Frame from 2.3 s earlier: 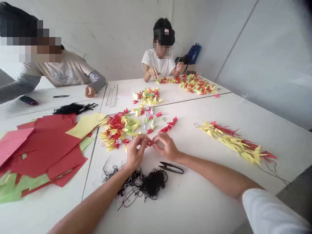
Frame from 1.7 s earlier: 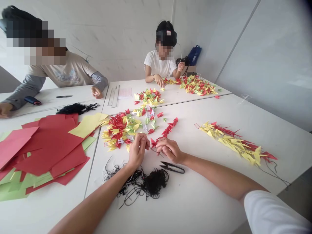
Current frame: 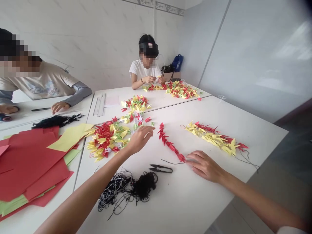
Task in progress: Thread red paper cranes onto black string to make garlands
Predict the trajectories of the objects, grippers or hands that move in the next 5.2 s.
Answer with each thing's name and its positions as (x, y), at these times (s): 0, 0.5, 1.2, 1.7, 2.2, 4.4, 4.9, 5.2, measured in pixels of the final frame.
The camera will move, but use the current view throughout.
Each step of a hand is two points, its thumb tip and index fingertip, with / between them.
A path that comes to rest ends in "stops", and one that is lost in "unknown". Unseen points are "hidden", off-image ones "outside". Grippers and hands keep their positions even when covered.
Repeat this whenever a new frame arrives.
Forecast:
red paper crane garland: (169, 144) (206, 149) (213, 142) (213, 142) (207, 143) stops
tangled bundle of black strings: (130, 187) (130, 187) (130, 187) (130, 187) (130, 187) (129, 172) (130, 178) (129, 182)
single length of black string: hidden hidden hidden hidden hidden hidden (158, 134) (181, 106)
left hand: (151, 133)/(152, 137) (179, 139)/(179, 141) (188, 133)/(188, 136) (187, 132)/(188, 136) (160, 138)/(161, 144) (129, 140)/(127, 145) (140, 144)/(141, 149) (143, 151)/(145, 156)
right hand: (193, 167)/(186, 164) (241, 175)/(232, 168) (244, 184)/(235, 170) (242, 165)/(234, 159) (176, 163)/(172, 151) (138, 156)/(140, 158) (181, 100)/(176, 111) (237, 47)/(227, 56)

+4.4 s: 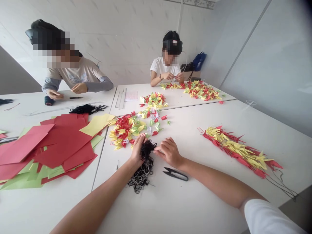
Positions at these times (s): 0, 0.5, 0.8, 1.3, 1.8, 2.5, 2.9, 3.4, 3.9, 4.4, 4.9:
tangled bundle of black strings: (143, 164) (144, 170) (143, 173) (138, 177) stops
single length of black string: hidden (179, 132) (206, 106) (196, 113) (160, 97) (136, 107) (136, 111) (140, 113) (155, 134) (156, 133) (157, 131)
left hand: (147, 133)/(144, 138) (156, 140)/(157, 145) (159, 146)/(160, 151) (158, 141)/(156, 149) (133, 100)/(133, 112) (65, 77)/(55, 79) (61, 73)/(48, 80) (65, 79)/(49, 80) (146, 96)/(150, 105) (153, 100)/(157, 94) (147, 97)/(150, 88)
right hand: (154, 150)/(155, 152) (211, 99)/(202, 111) (300, 38)/(284, 50) (238, 27)/(215, 57) (186, 85)/(182, 96) (177, 111)/(181, 118) (178, 119)/(182, 123) (181, 123)/(183, 126) (163, 103)/(159, 107) (159, 103)/(160, 108) (160, 102)/(161, 107)

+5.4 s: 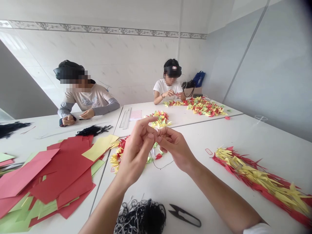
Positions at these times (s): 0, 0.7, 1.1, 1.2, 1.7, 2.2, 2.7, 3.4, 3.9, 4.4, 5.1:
single length of black string: (159, 168) (158, 168) (156, 169) (155, 171) (156, 169) (156, 168) (156, 168) (156, 176) stops
black thread snips: (185, 215) (185, 215) (185, 215) (185, 215) (185, 215) (185, 215) (185, 215) (183, 213) (181, 153) (170, 147) (175, 145)
left hand: (152, 133)/(158, 120) (156, 136)/(156, 139) (156, 135)/(156, 139) (157, 136)/(156, 140) (157, 137)/(156, 141) (155, 137)/(155, 142) (155, 138)/(155, 142) (155, 137)/(157, 142) (155, 139)/(156, 145) (156, 139)/(156, 145) (158, 140)/(157, 147)
right hand: (155, 138)/(157, 140) (169, 127)/(168, 131) (167, 131)/(168, 135) (167, 133)/(167, 134) (163, 137)/(165, 141) (163, 139)/(162, 144) (164, 138)/(162, 143) (189, 218)/(181, 209) (181, 156)/(178, 153) (168, 149)/(167, 145) (171, 146)/(171, 145)

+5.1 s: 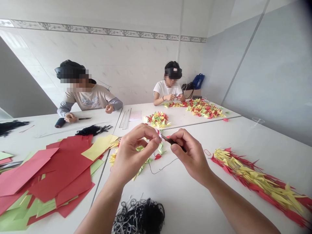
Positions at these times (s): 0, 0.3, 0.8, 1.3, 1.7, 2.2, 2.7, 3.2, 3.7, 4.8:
black thread snips: (175, 143) (172, 144) (175, 143) (175, 143) (174, 144) (174, 144) (173, 147) (174, 191) (180, 203) (180, 203)
left hand: (158, 138)/(158, 145) (159, 139)/(158, 146) (159, 139)/(158, 145) (159, 139)/(157, 145) (159, 139)/(157, 145) (159, 139)/(157, 146) (155, 137)/(154, 142) (152, 136)/(151, 141) (153, 136)/(153, 143) (156, 135)/(156, 141)
right hand: (171, 144)/(170, 144) (169, 146)/(171, 146) (171, 144)/(171, 145) (172, 144)/(171, 144) (170, 145)/(170, 145) (170, 145)/(171, 145) (169, 150)/(170, 147) (175, 193)/(175, 191) (174, 165)/(172, 169) (168, 137)/(170, 139)

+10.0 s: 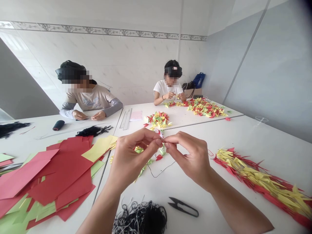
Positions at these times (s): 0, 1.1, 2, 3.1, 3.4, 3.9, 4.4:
single length of black string: (155, 177) (155, 178) (165, 172) (152, 172) (151, 176) (150, 175) (151, 170)
left hand: (161, 140)/(161, 143) (161, 140)/(160, 143) (151, 129)/(151, 136) (145, 132)/(143, 138) (157, 142)/(156, 147) (157, 141)/(158, 145) (155, 146)/(153, 151)
right hand: (169, 142)/(164, 148) (168, 142)/(164, 148) (171, 140)/(168, 146) (172, 150)/(171, 157) (165, 145)/(159, 139) (161, 143)/(160, 145) (167, 136)/(167, 141)

